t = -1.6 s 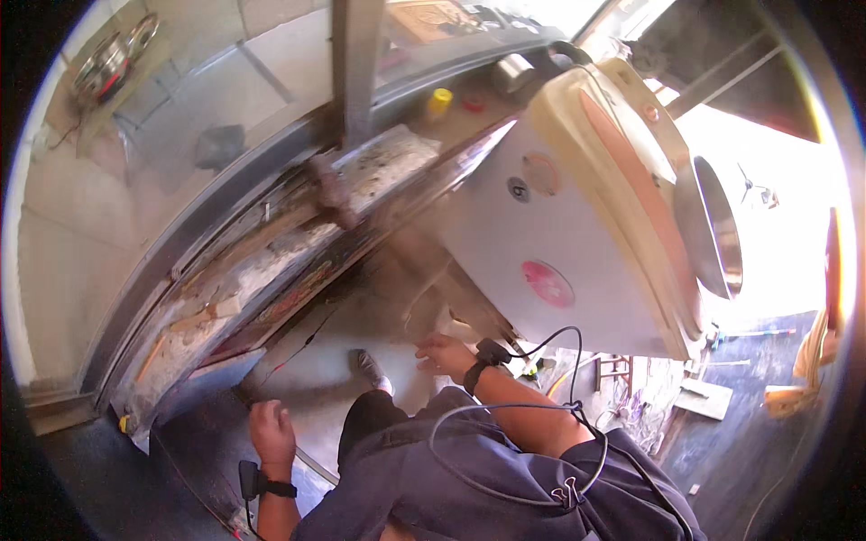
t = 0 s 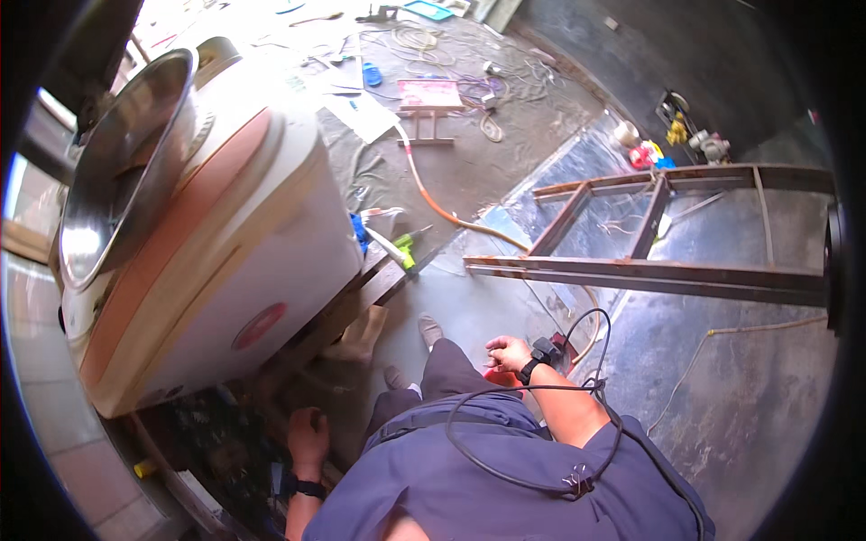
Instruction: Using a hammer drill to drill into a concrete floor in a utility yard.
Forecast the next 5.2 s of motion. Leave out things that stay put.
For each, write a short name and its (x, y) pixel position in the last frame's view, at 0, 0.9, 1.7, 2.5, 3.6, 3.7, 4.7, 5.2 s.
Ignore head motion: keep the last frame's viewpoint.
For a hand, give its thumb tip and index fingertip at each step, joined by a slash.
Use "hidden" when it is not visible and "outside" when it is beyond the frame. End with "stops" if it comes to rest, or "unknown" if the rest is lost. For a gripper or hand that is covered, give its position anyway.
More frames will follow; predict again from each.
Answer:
left hand: (323, 420)/(317, 413) (403, 270)/(397, 263) (454, 130)/(452, 126) (484, 68)/(483, 67) (585, 63)/(583, 64) (588, 63)/(585, 64) (619, 74)/(616, 74) (630, 77)/(626, 76)
right hand: (491, 354)/(487, 347) (533, 276)/(534, 272) (544, 237)/(544, 237) (565, 167)/(567, 171) (639, 138)/(638, 136) (642, 138)/(640, 136) (663, 141)/(676, 150) (657, 142)/(662, 151)

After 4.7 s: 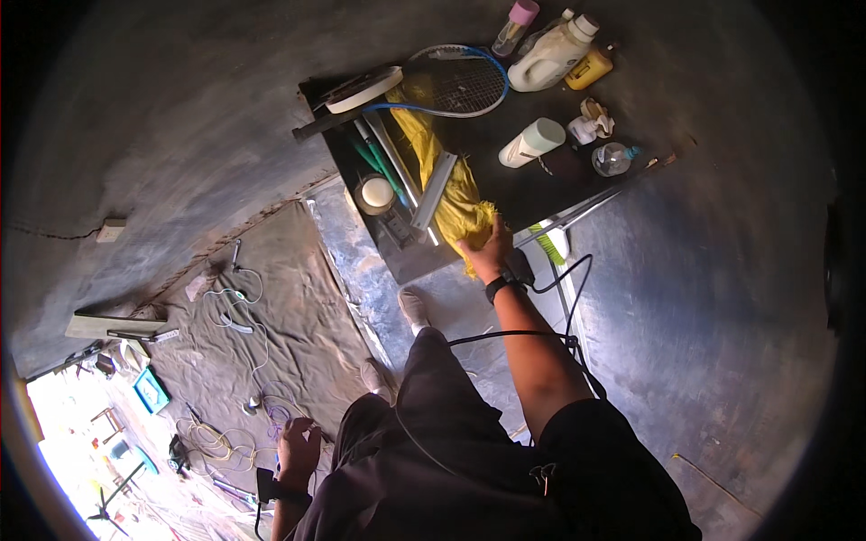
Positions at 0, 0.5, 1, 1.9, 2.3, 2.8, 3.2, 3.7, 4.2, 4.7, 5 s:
left hand: (316, 430)/(310, 424) (325, 423)/(317, 418) (310, 457)/(285, 457) (243, 482)/(247, 481) (224, 491)/(231, 492) (168, 484)/(173, 485) (140, 476)/(143, 477) (146, 485)/(148, 485) (120, 479)/(121, 479) (112, 469)/(114, 469) (101, 452)/(103, 452)
right hand: (458, 241)/(494, 214) (450, 249)/(468, 233) (491, 226)/(509, 212) (241, 331)/(240, 325) (157, 347)/(160, 348) (123, 379)/(125, 378) (112, 394)/(114, 392) (106, 420)/(108, 419) (96, 423)/(97, 421) (90, 409)/(91, 407) (82, 399)/(83, 397)

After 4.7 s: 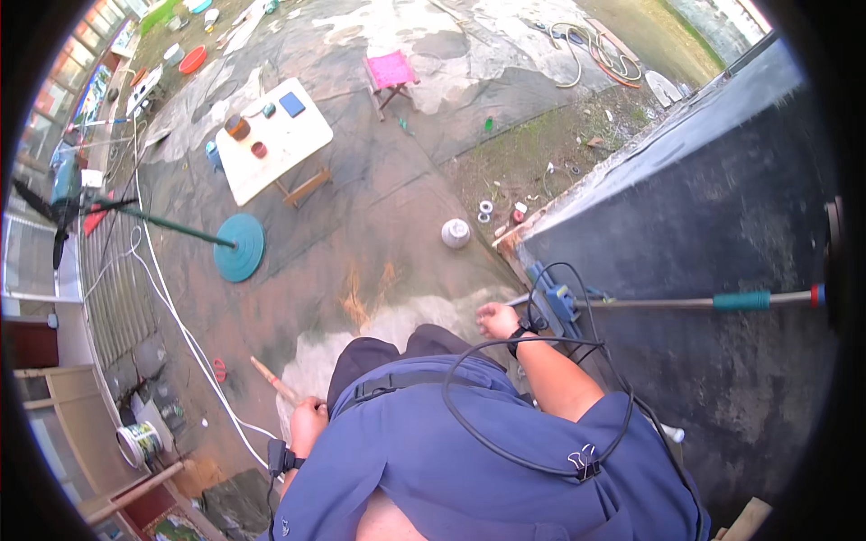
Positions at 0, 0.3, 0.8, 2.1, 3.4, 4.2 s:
left hand: (324, 407)/(323, 406) (314, 296)/(312, 296) (345, 135)/(342, 137) outside (618, 10)/(615, 10) (690, 48)/(689, 49)
right hand: (481, 321)/(477, 313) (461, 232)/(458, 227) (480, 196)/(480, 196) (562, 57)/(562, 58) (651, 59)/(650, 58) (672, 72)/(672, 73)

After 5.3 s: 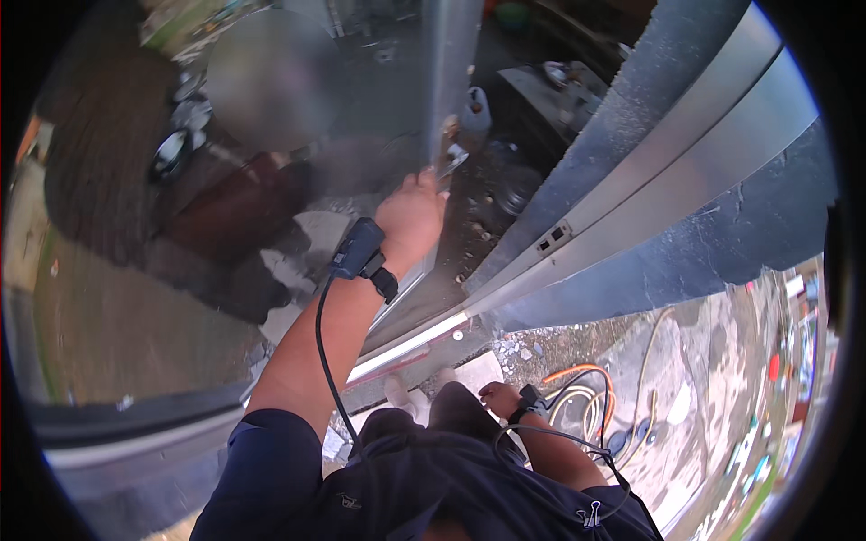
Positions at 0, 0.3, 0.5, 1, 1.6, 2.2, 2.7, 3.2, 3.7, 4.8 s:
aluminium door with glass panel: (277, 257) (276, 217) (250, 205) (226, 161) (206, 150) (229, 156) stops
left hand: (442, 197)/(430, 179) (428, 178)/(418, 180) (390, 154)/(382, 159) (311, 128)/(309, 138) (266, 147)/(267, 151) (310, 176)/(307, 190) (322, 123)/(320, 132) (314, 93)/(312, 102) (304, 70)/(303, 78) (290, 65)/(289, 71)
right hand: (483, 398)/(479, 393) (455, 389)/(452, 387) (437, 359)/(432, 356) (388, 267)/(386, 267) (358, 169)/(356, 164) (401, 99)/(398, 99) (355, 63)/(354, 68) (342, 56)/(339, 60) (338, 41)/(333, 47) (297, 46)/(299, 49)

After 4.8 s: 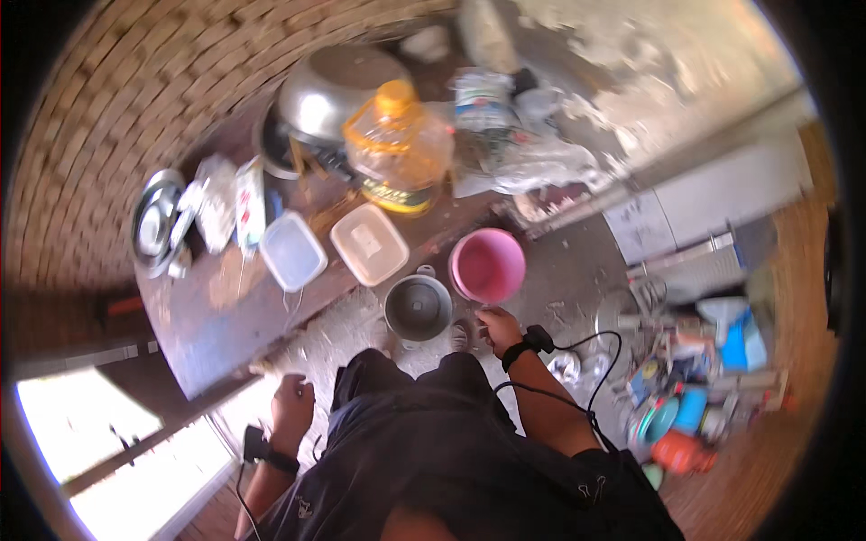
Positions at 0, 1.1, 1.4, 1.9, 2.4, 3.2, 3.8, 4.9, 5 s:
left hand: (308, 385)/(303, 380) (290, 400)/(291, 401) (313, 405)/(315, 405) (357, 396)/(359, 391) (363, 413)/(364, 410) (266, 472)/(270, 464) (263, 504)/(263, 492) (246, 486)/(245, 475) (244, 484)/(244, 473)
right hand: (481, 312)/(480, 313) (275, 472)/(255, 459) (258, 516)/(246, 520) (241, 497)/(233, 499) (276, 505)/(261, 506) outside outside unknown

